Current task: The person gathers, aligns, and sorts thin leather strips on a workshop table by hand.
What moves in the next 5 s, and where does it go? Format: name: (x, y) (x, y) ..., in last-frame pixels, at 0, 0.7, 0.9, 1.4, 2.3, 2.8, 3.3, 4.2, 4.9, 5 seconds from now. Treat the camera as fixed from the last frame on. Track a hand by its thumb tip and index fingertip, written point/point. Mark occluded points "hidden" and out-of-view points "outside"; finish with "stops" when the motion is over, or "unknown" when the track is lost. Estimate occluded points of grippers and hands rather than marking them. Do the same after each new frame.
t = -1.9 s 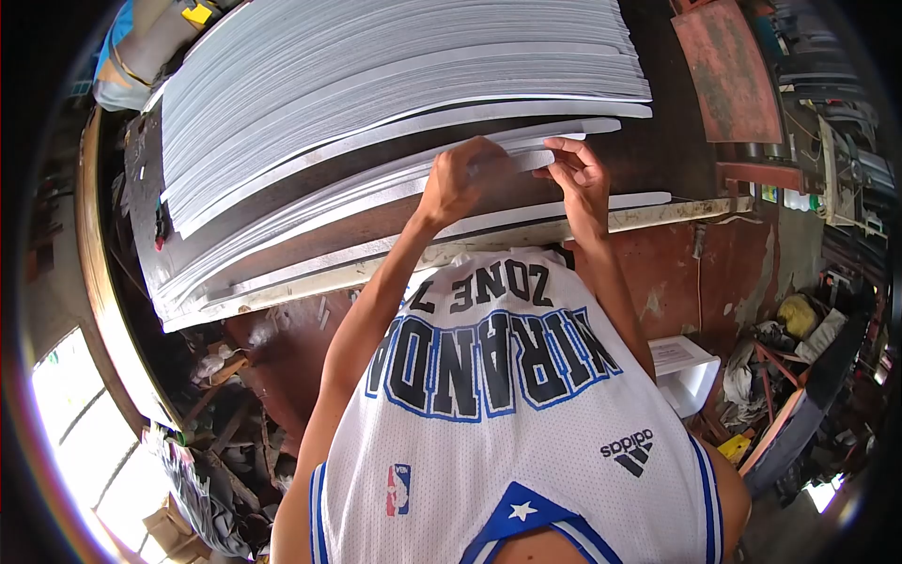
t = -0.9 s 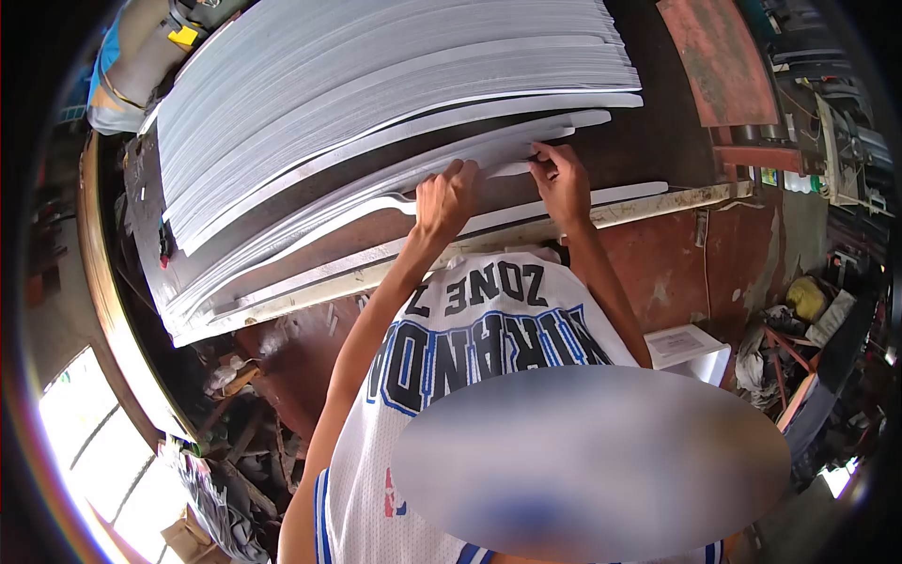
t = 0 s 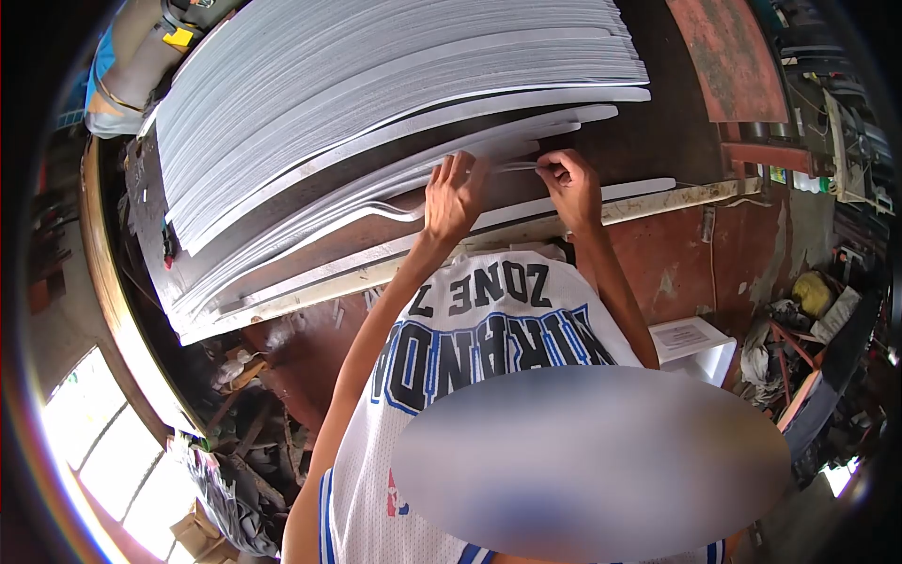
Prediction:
bunch of long light-grey leather strips: (364, 210) (358, 229) (356, 233) (358, 236) (355, 238) (350, 246) (353, 242) stops
left hand: (484, 177)/(485, 163) (469, 178)/(482, 160) (472, 175)/(481, 155) (475, 183)/(480, 167) (478, 189)/(482, 174) (467, 196)/(466, 183) (482, 175)/(481, 164) (479, 185)/(507, 156) stops
right hand: (539, 170)/(543, 161) (531, 163)/(533, 138) (530, 165)/(529, 149) (515, 180)/(510, 157) (508, 178)/(507, 168) (499, 189)/(497, 185) (533, 164)/(537, 147) stops

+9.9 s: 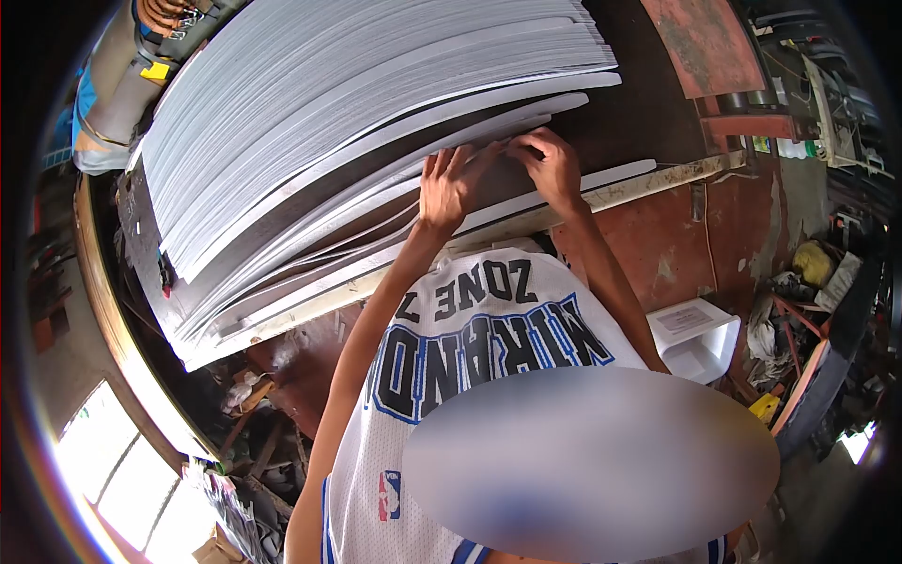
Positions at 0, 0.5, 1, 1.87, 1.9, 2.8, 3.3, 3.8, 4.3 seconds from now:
bunch of long light-grey leather strips: (354, 244) (351, 245) (351, 245) (349, 245) (350, 247) (387, 215) (392, 179) (380, 99) (381, 109)
left hand: (468, 176)/(498, 143) (466, 175)/(495, 142) (466, 177)/(494, 142) (459, 183)/(478, 148) (455, 185)/(474, 149) (325, 257)/(314, 252) (261, 292)/(257, 280) (173, 259)/(172, 260) (178, 256)/(178, 255)
right hand: (511, 150)/(514, 141) (511, 148)/(515, 137) (507, 149)/(512, 136) (509, 154)/(511, 143) (509, 154)/(511, 143) (619, 121)/(616, 110) (746, 74)/(746, 70) (728, 40)/(731, 41) (713, 50)/(715, 49)

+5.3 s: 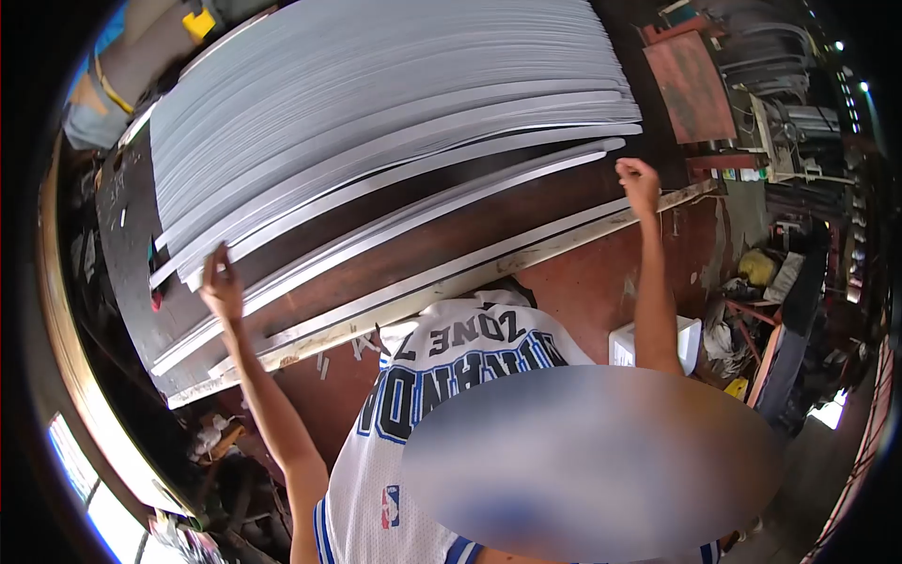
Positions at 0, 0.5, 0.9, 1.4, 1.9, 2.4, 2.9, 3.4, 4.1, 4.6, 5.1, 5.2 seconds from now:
bunch of long light-grey leather strips: (378, 230) (355, 215) (343, 223) (346, 226) (353, 228) (352, 229) (354, 229) (353, 230) (354, 232) (363, 228) stops
left hand: (222, 252)/(223, 244) (496, 190)/(504, 174) (493, 187)/(493, 183) (490, 185)/(488, 177) (489, 186)/(492, 181) (493, 188)/(497, 179) (494, 192)/(499, 183) (491, 187)/(495, 180) (496, 187)/(501, 173) (541, 171)/(545, 160) (537, 174)/(535, 154) (536, 177)/(535, 159)
right hand: (618, 165)/(617, 162) (589, 159)/(593, 156) (593, 164)/(596, 160) (583, 152)/(589, 145) (586, 158)/(590, 153) (589, 156)/(590, 149) (598, 154)/(601, 152) (602, 171)/(604, 156) (587, 158)/(593, 153) (615, 145)/(619, 142) (612, 147)/(615, 132) (613, 148)/(616, 133)

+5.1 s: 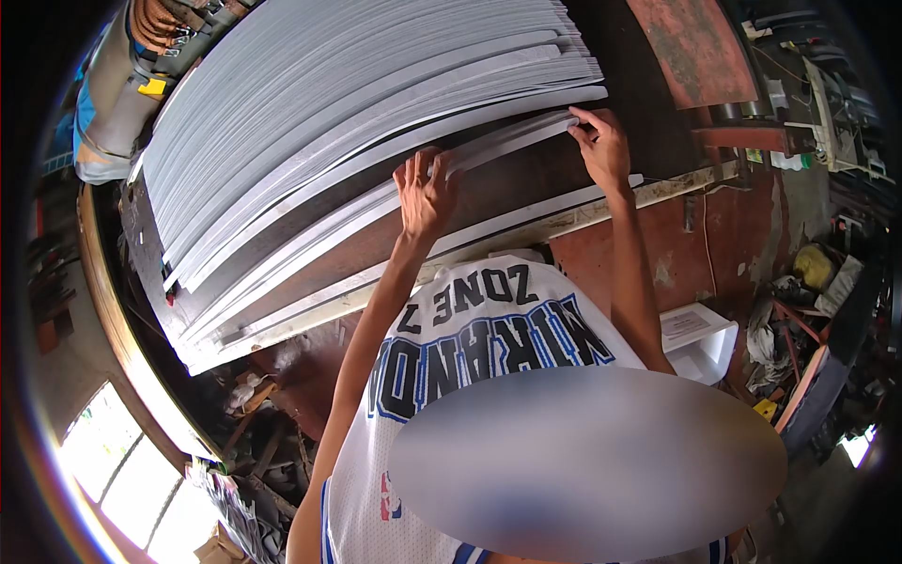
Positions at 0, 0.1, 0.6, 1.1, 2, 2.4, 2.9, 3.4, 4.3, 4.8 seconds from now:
bunch of long light-grey leather strips: (359, 213) (361, 212) (356, 215) (353, 218) (349, 216) (340, 220) (346, 220) stops
left hand: (460, 174)/(451, 152) (460, 177)/(453, 158) (447, 183)/(447, 171) (445, 185)/(447, 164) (453, 200)/(444, 190) (333, 243)/(323, 236) (451, 190)/(443, 164) (458, 175)/(451, 159) (456, 170)/(457, 156) (458, 166)/(467, 152)
right hand: (570, 128)/(572, 108) (570, 130)/(573, 110) (562, 137)/(564, 121) (561, 141)/(564, 127) (557, 146)/(563, 137) (548, 143)/(553, 132) (544, 140)/(545, 122) (548, 140)/(553, 122) (553, 142)/(561, 131) (551, 137)/(555, 114)

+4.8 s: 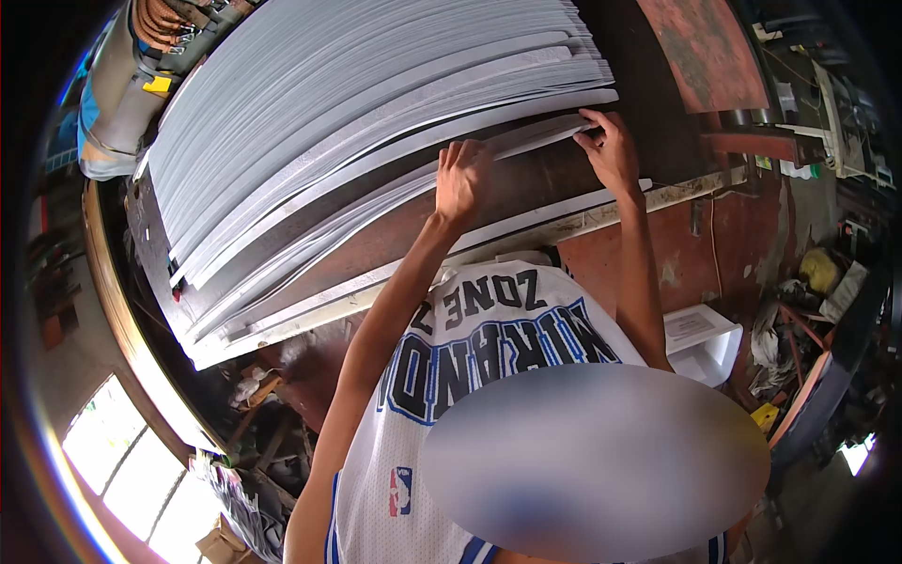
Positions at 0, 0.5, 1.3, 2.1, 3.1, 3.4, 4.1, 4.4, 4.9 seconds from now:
bunch of long light-grey leather strips: (369, 206) (367, 207) (370, 207) (365, 210) (354, 215) (354, 215) (349, 218) stops
left hand: (486, 161)/(494, 147) (488, 162)/(491, 142) (506, 178)/(521, 144) (507, 180)/(531, 145) (498, 182)/(522, 151) (495, 182)/(522, 151) (489, 184)/(512, 152) (483, 187)/(512, 151) (479, 187)/(504, 152)
right hand: (576, 136)/(581, 113) (575, 135)/(581, 113) (573, 143)/(583, 123) (565, 152)/(576, 127) (554, 153)/(562, 136) (552, 154)/(560, 137) (550, 153)/(559, 145) (551, 152)/(560, 143) (546, 150)/(551, 132)

